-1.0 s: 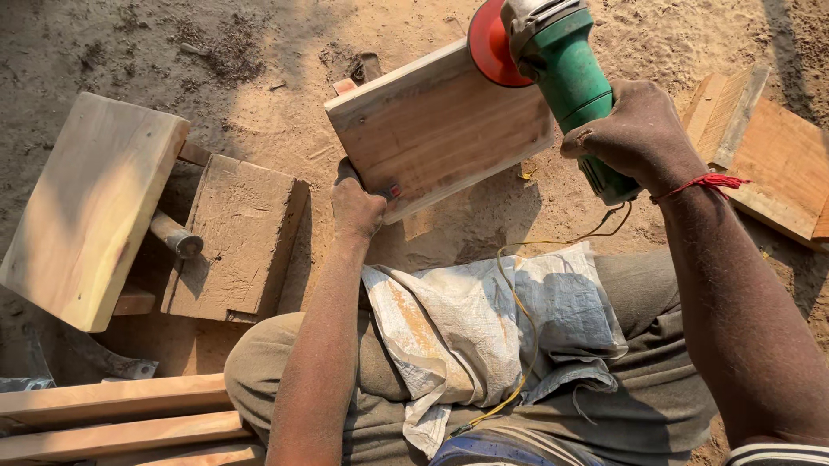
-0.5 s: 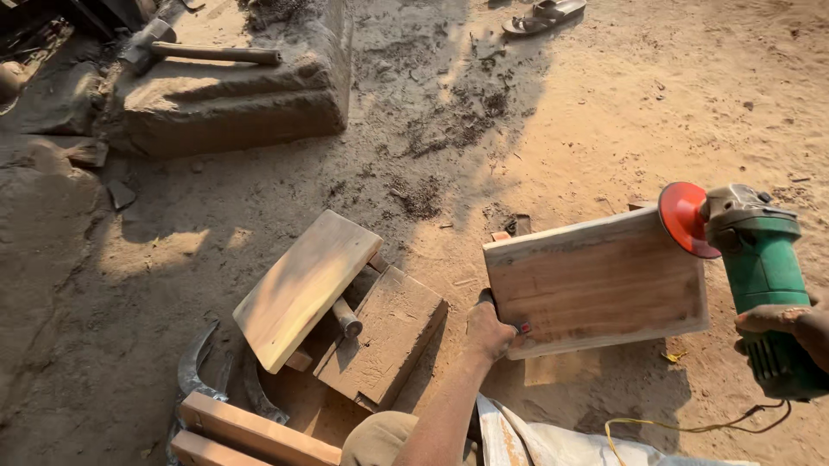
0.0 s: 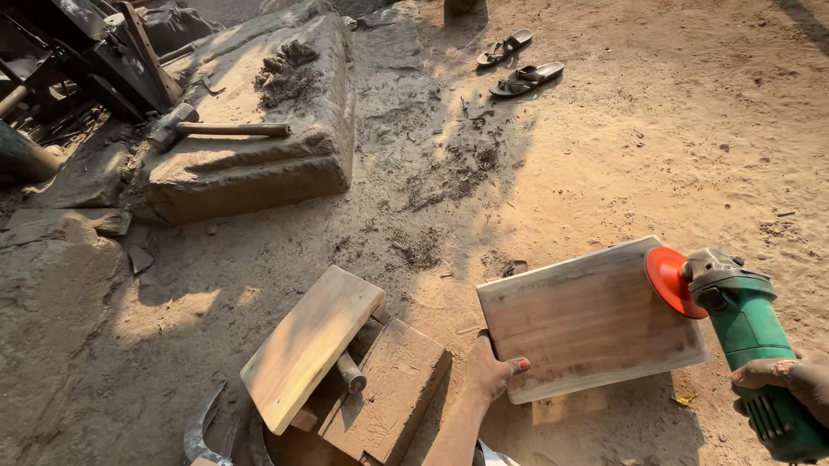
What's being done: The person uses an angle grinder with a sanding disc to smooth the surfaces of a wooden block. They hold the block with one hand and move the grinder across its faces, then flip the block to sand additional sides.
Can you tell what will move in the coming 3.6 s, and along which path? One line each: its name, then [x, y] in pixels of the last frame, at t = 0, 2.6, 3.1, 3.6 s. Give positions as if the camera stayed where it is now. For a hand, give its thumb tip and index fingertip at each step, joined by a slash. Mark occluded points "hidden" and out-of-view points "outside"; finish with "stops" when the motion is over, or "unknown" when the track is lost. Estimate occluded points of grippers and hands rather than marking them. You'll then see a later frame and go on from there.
green angle grinder with red sanding disc: [744, 330] [762, 384] [749, 372] [744, 370]
small reddish wooden stool with pale edges: [591, 321] [569, 314] stops
right hand: [729, 372]/[734, 372] [757, 445]/[743, 410] [738, 431]/[729, 402] [729, 437]/[717, 410]

